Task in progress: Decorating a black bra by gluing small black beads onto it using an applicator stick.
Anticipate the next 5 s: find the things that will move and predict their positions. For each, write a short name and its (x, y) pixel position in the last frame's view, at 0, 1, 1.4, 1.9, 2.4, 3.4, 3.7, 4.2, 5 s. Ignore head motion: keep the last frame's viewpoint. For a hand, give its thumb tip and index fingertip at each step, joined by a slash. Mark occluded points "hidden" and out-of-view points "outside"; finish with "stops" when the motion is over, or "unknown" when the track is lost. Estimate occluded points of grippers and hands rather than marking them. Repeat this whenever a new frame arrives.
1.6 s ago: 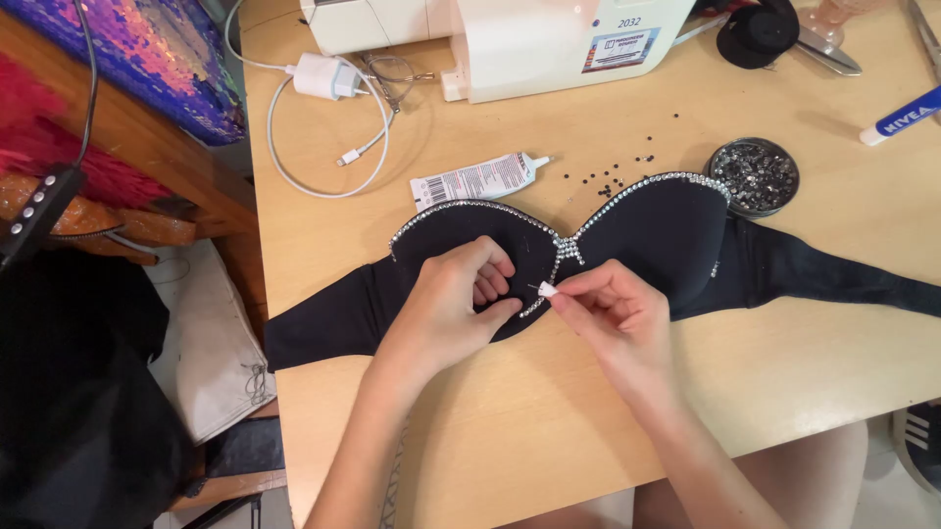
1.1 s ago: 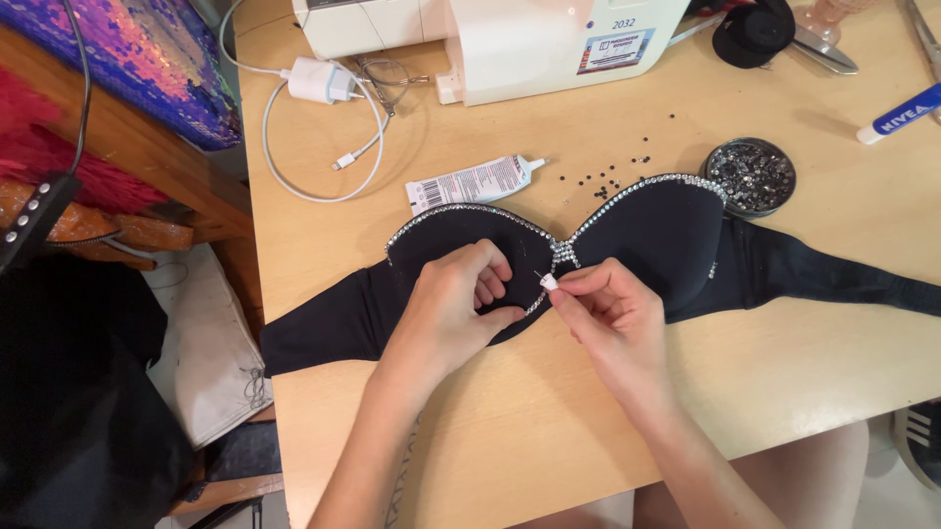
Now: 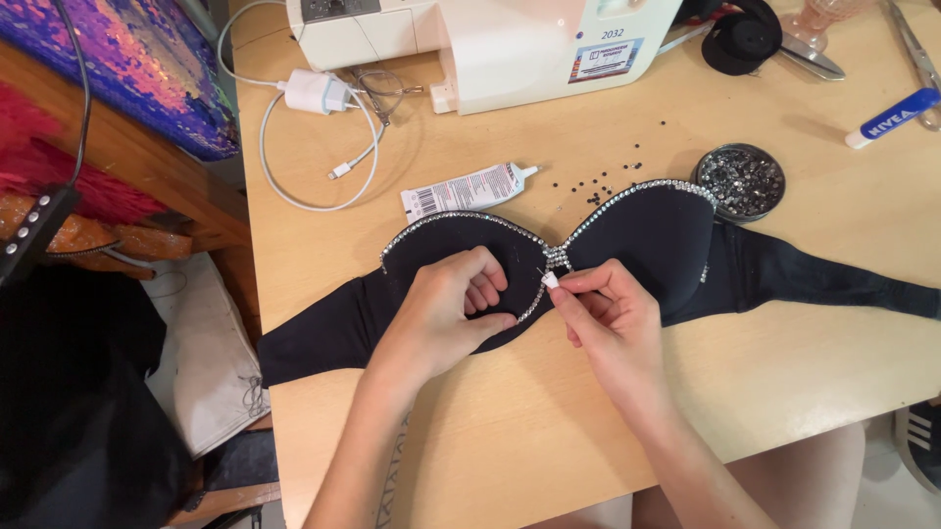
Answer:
small white needle-tipped applicator: (550, 279) (555, 269) (567, 255) (546, 251) (550, 245) (553, 247) (550, 249) (553, 250) (559, 249)
right hand: (556, 295)/(563, 294) (564, 286)/(569, 284) (570, 268)/(583, 272) (550, 262)/(560, 263) (557, 253)/(567, 252) (556, 255)/(573, 251) (551, 259)/(566, 255) (555, 259)/(570, 255) (558, 259)/(573, 255)

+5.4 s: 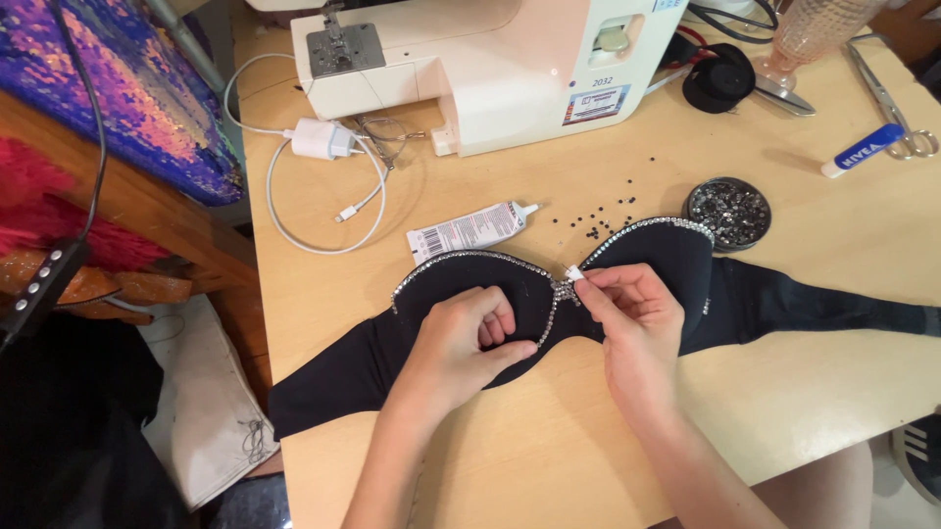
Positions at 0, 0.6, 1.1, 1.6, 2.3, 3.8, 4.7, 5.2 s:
small white needle-tipped applicator: (573, 275) (573, 275) (573, 274) (574, 276) (574, 276) (569, 232) (548, 232) (544, 231)
left hand: (531, 353)/(510, 336) (547, 350)/(509, 336) (552, 348)/(506, 334) (544, 331)/(508, 333) (525, 361)/(511, 333) (506, 282)/(493, 211) (507, 261)/(488, 228) (504, 259)/(489, 226)
right hand: (574, 281)/(590, 280) (573, 283)/(590, 281) (574, 283)/(589, 282) (572, 285)/(588, 283) (574, 287)/(588, 286) (574, 242)/(590, 244) (551, 242)/(566, 235) (547, 243)/(565, 234)

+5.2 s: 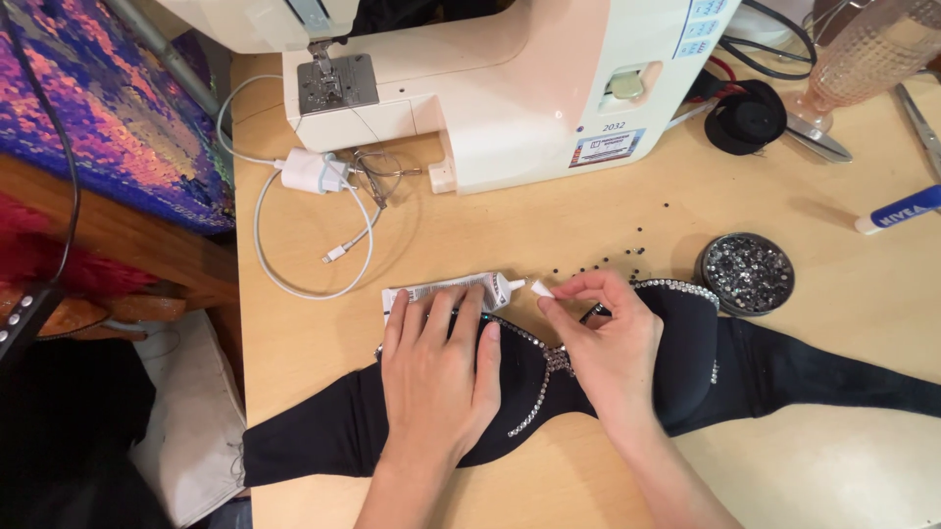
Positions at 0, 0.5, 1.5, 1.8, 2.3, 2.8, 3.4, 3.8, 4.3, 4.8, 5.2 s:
small white needle-tipped applicator: (541, 289) (541, 291) (543, 291) (541, 292) (541, 291) (543, 289) (543, 294) (558, 289) (577, 280) (575, 276) (567, 277)
left hand: (493, 327)/(480, 286) (492, 331)/(480, 288) (488, 335)/(481, 293) (488, 341)/(481, 296) (487, 345)/(482, 297) (487, 345)/(482, 295) (487, 343)/(482, 294) (489, 350)/(480, 288) (489, 347)/(471, 275) (485, 343)/(486, 277) (495, 324)/(479, 338)
right hand: (544, 301)/(563, 295) (544, 300)/(563, 296) (548, 301)/(566, 295) (547, 301)/(564, 298) (548, 301)/(564, 297) (551, 300)/(568, 297) (550, 301)/(561, 297) (568, 294)/(571, 286) (581, 290)/(589, 293) (581, 284)/(582, 286) (577, 285)/(573, 282)

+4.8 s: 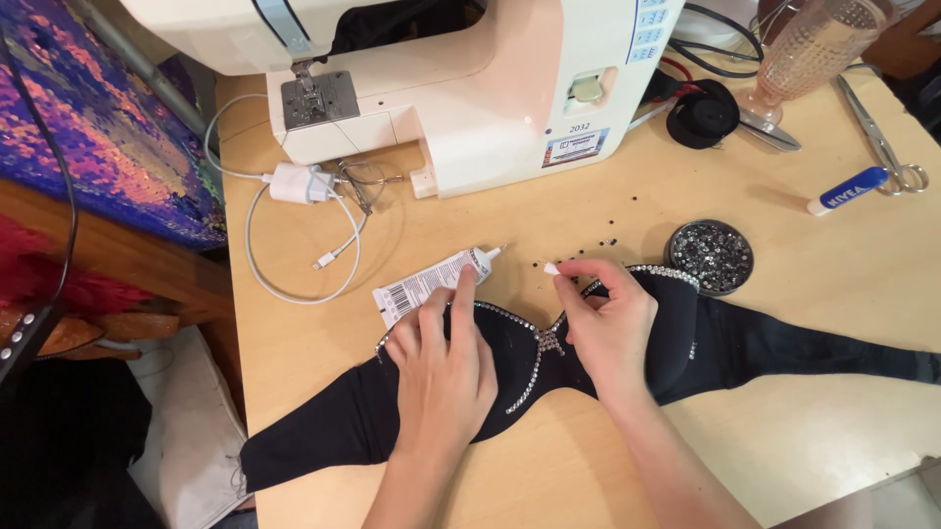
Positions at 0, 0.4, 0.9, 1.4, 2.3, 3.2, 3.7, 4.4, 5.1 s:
black strapless bra with rhinestone trim: (548, 350) (548, 350) (548, 350) (548, 350) (548, 349) (548, 349) (557, 343) (586, 318) (584, 316)
small white needle-tipped applicator: (551, 269) (544, 270) (542, 270) (543, 267) (567, 270) (556, 324) (565, 319) (566, 348) (552, 359)
tiny black bead: (535, 263) (535, 263) (535, 263) (534, 262) (553, 268) (537, 325) (542, 333) (550, 346) (539, 359)
left hand: (470, 336)/(467, 273) (478, 317)/(464, 331) (481, 318)/(459, 344) (489, 316)/(464, 342) (521, 350)/(503, 366) (513, 356)/(499, 359) (502, 387)/(485, 384) (512, 368)/(523, 373) (512, 371)/(517, 350)
right hand: (557, 276)/(558, 277) (554, 277)/(550, 274) (553, 280)/(551, 276) (554, 275)/(549, 269) (579, 272)/(576, 264) (564, 325)/(562, 316) (575, 315)/(568, 310) (572, 355)/(570, 344) (557, 363)/(555, 351)

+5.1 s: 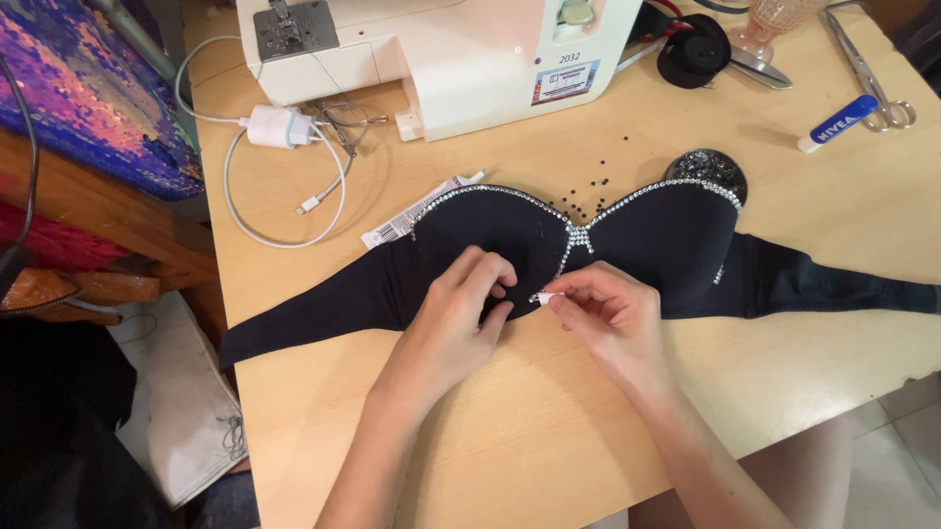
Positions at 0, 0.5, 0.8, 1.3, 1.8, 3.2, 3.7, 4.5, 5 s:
small white needle-tipped applicator: (545, 298) (540, 298) (539, 298) (540, 299) (539, 299) (585, 274) (572, 268) (539, 284) (561, 273)
left hand: (505, 309)/(510, 286) (507, 307)/(519, 301) (505, 310)/(522, 302) (508, 313)/(523, 303) (507, 313)/(526, 306) (508, 317)/(525, 305) (507, 316)/(519, 312) (510, 319)/(506, 308) (510, 320)/(517, 309)
right hand: (550, 302)/(548, 290) (548, 303)/(547, 293) (547, 302)/(547, 294) (550, 299)/(549, 291) (548, 299)/(550, 296) (588, 283)/(595, 281) (578, 280)/(587, 284) (551, 295)/(552, 301) (574, 285)/(571, 291)

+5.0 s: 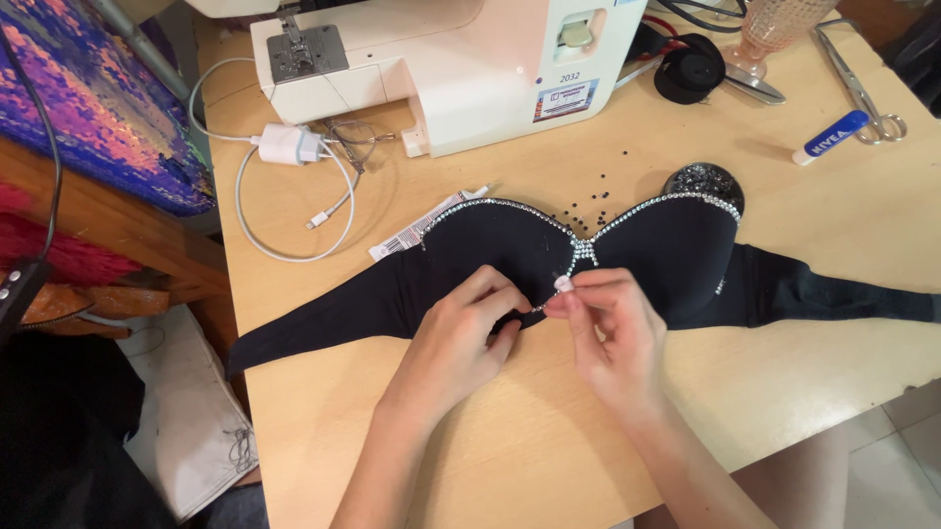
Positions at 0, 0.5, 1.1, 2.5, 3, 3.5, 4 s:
small white needle-tipped applicator: (563, 284) (572, 273) (571, 273) (554, 279) (576, 261) (571, 265) (552, 277)
left hand: (514, 329)/(521, 319) (510, 326)/(531, 321) (511, 324)/(529, 317) (513, 330)/(502, 324) (513, 328)/(527, 321) (514, 325)/(531, 312) (511, 330)/(524, 315)
right hand: (576, 295)/(573, 301) (586, 284)/(586, 287) (583, 285)/(583, 288) (566, 291)/(562, 296) (588, 276)/(591, 275) (584, 278)/(586, 281) (566, 288)/(568, 288)

